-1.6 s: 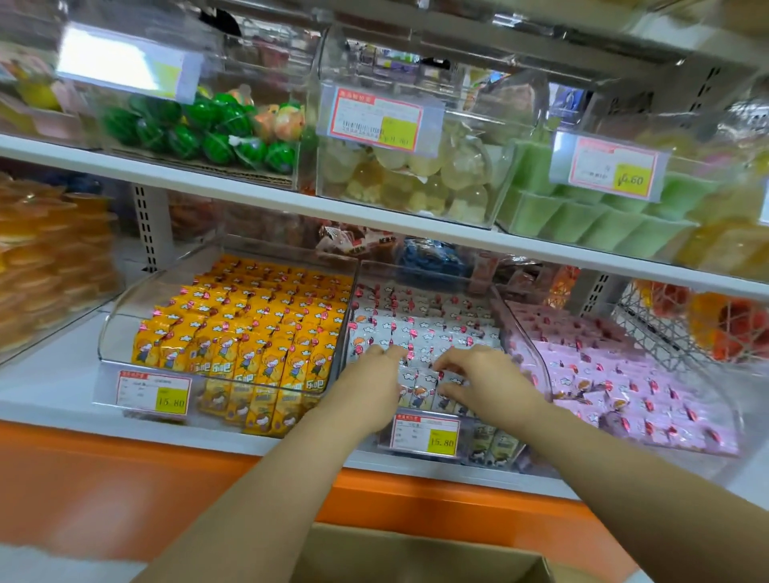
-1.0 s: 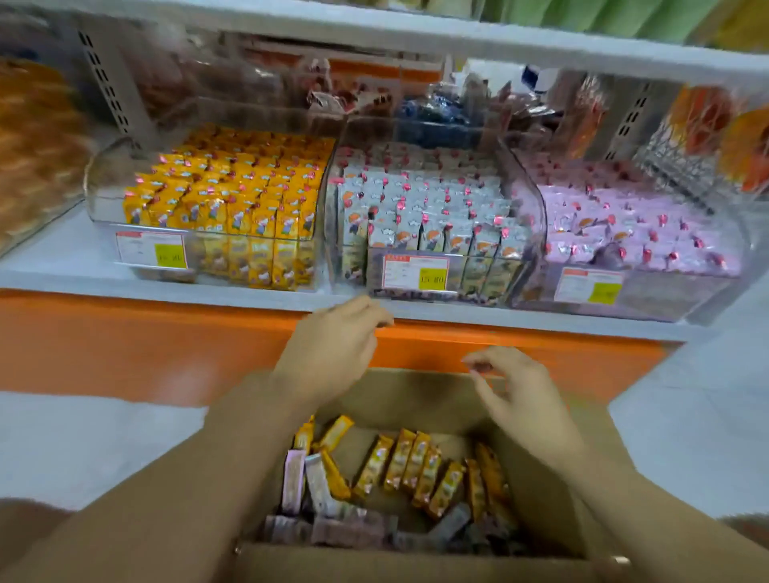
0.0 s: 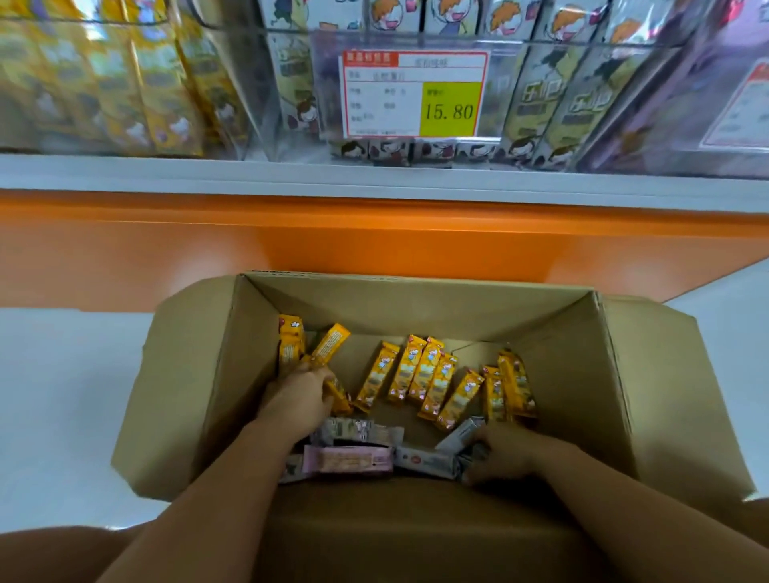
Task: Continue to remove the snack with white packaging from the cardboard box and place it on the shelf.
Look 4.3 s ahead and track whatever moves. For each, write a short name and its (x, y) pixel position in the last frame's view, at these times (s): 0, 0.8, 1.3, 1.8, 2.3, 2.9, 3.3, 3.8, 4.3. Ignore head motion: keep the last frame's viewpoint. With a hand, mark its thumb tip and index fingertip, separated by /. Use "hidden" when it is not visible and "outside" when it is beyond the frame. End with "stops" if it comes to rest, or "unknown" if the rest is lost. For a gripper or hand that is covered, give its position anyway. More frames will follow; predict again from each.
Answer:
white snack packet: hidden (418, 379) (407, 358) (471, 330) (455, 205) (503, 229) (602, 251) outside outside
white snack packet: hidden (432, 359) (429, 343) (541, 296) (676, 274) (587, 326) (599, 312) hidden outside
left hand: (333, 388)/(337, 368) (391, 342)/(396, 350) (400, 321)/(405, 309) (482, 289)/(454, 209) (462, 199)/(420, 160) (455, 267)/(483, 122) (598, 306)/(598, 272) unknown
right hand: (465, 475)/(458, 448) (435, 400)/(425, 357) (423, 355)/(426, 331) (537, 356)/(543, 290) (691, 271)/(740, 225) (650, 330)/(588, 169) (591, 309)/(579, 204) unknown

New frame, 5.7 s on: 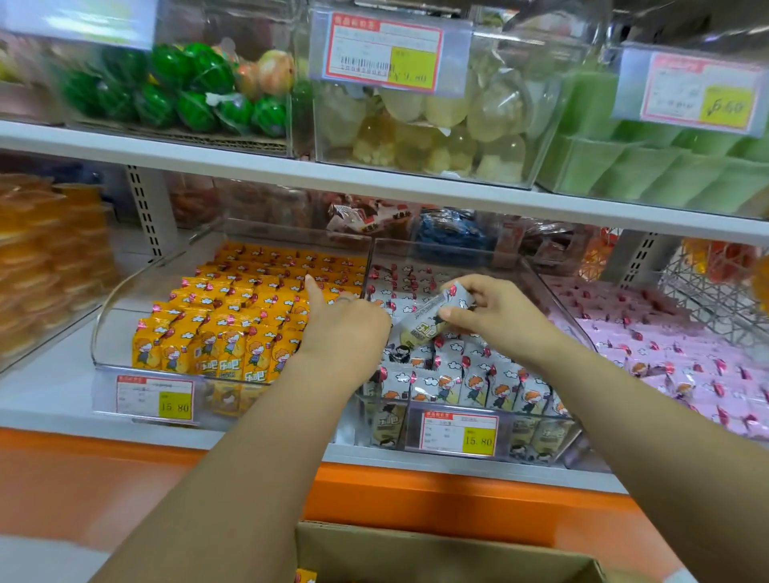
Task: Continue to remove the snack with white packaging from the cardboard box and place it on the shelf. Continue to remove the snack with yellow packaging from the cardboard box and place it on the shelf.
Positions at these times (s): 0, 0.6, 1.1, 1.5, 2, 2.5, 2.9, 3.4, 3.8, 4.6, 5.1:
white snack packet: (430, 315) (408, 337) (401, 350) hidden hidden hidden hidden hidden hidden hidden hidden
bunch of yellow snack packets: outside outside outside outside outside outside outside outside outside (305, 343) (286, 353)
left hand: (353, 331)/(365, 341) (355, 348)/(372, 337) (373, 340)/(388, 315) (365, 384)/(381, 369) outside outside outside outside outside (280, 320)/(277, 258) (270, 337)/(268, 295)
right hand: (437, 310)/(436, 296) (397, 349)/(396, 336) (406, 348)/(401, 325) (480, 451)/(462, 440) outside outside outside outside outside (312, 382)/(309, 312) (283, 375)/(304, 356)

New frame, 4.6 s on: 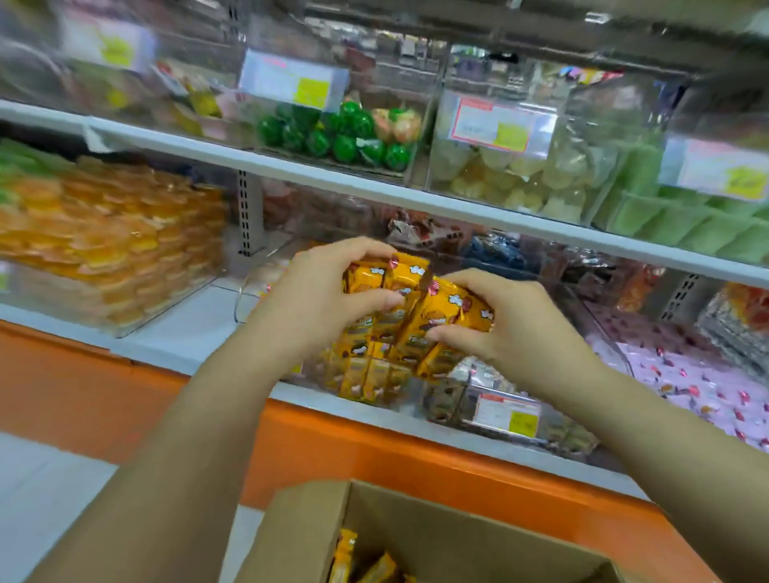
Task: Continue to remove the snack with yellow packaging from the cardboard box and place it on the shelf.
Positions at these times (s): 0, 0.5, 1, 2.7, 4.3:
bunch of yellow snack packets: (411, 313) (358, 325) (362, 329) (355, 338) (338, 342)
left hand: (404, 292)/(406, 252) (363, 314)/(361, 284) (361, 329)/(360, 294) (360, 324)/(371, 312) (326, 318)/(327, 323)
right hand: (422, 335)/(422, 290) (369, 344)/(389, 331) (367, 332)/(393, 329) (357, 336)/(369, 322) (349, 375)/(345, 322)

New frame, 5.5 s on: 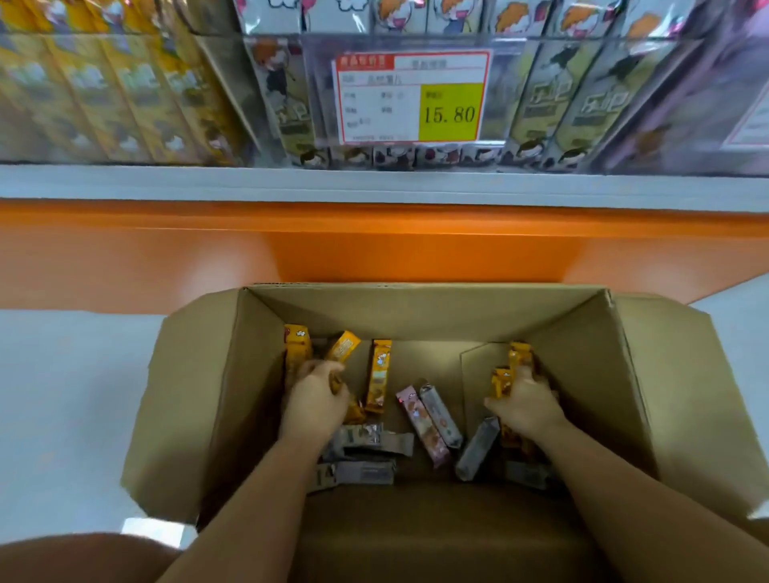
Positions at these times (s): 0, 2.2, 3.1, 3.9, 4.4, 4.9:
yellow snack packet: (520, 364) hidden outside outside outside outside
yellow snack packet: (501, 391) (107, 316) outside outside outside outside
left hand: (341, 380)/(342, 361) (142, 126)/(184, 62) unknown

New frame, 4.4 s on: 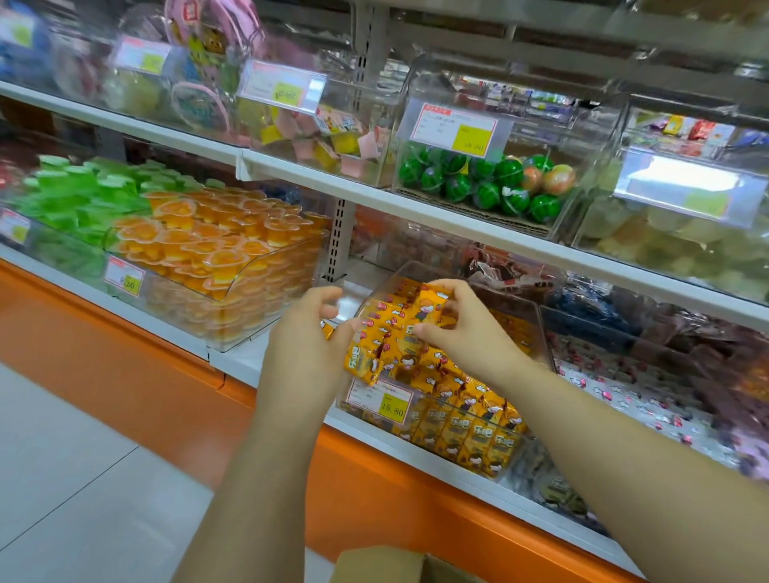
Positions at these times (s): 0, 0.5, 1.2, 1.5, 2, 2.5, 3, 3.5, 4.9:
yellow snack packet: (416, 327) (405, 350) (397, 347) (405, 354) (398, 356) (404, 366) hidden hidden hidden
yellow snack packet: (348, 343) (335, 342) (349, 346) (336, 335) (337, 341) (322, 331) (357, 334) (410, 312) (364, 348)
left hand: (352, 312)/(340, 282) (343, 312)/(334, 291) (350, 313)/(343, 291) (349, 309)/(343, 290) (346, 310)/(338, 291) (338, 309)/(330, 289) (375, 316)/(360, 276) (355, 296)/(365, 283) (347, 337)/(359, 329)
right hand: (411, 318)/(423, 280) (398, 356)/(397, 319) (388, 360)/(394, 333) (394, 365)/(397, 339) (402, 358)/(404, 332) (401, 356)/(404, 350) (392, 334)/(383, 290) (408, 309)/(416, 277) (356, 351)/(344, 332)

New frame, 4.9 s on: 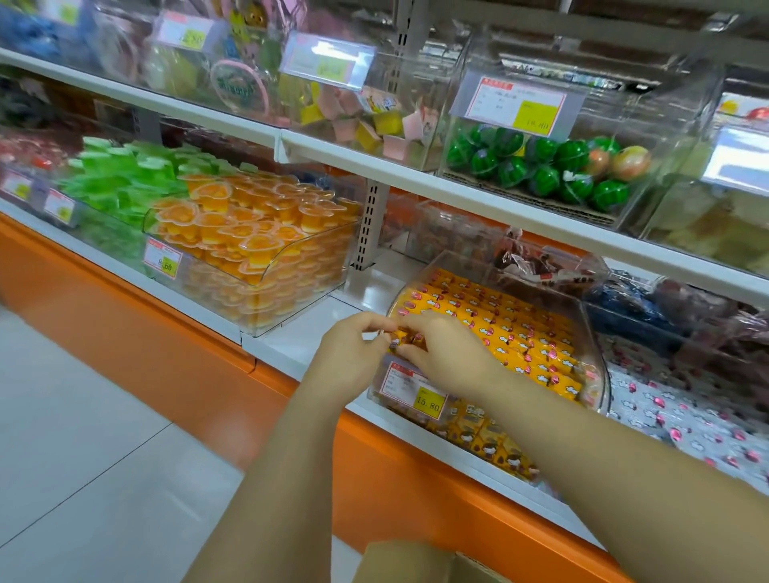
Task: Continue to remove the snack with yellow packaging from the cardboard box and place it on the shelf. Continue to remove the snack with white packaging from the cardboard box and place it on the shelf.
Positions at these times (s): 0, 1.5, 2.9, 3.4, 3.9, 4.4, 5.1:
yellow snack packet: (402, 340) (400, 337) (405, 344) (405, 345) (414, 355) hidden hidden
left hand: (386, 328)/(399, 320) (397, 329)/(414, 320) (392, 337)/(398, 335) (392, 329)/(404, 311) (399, 338)/(407, 325) (493, 419)/(506, 414) outside
right hand: (395, 342)/(382, 323) (408, 357)/(411, 354) (410, 348)/(394, 318) (414, 353)/(403, 324) (439, 363)/(428, 337) (562, 469)/(546, 460) outside

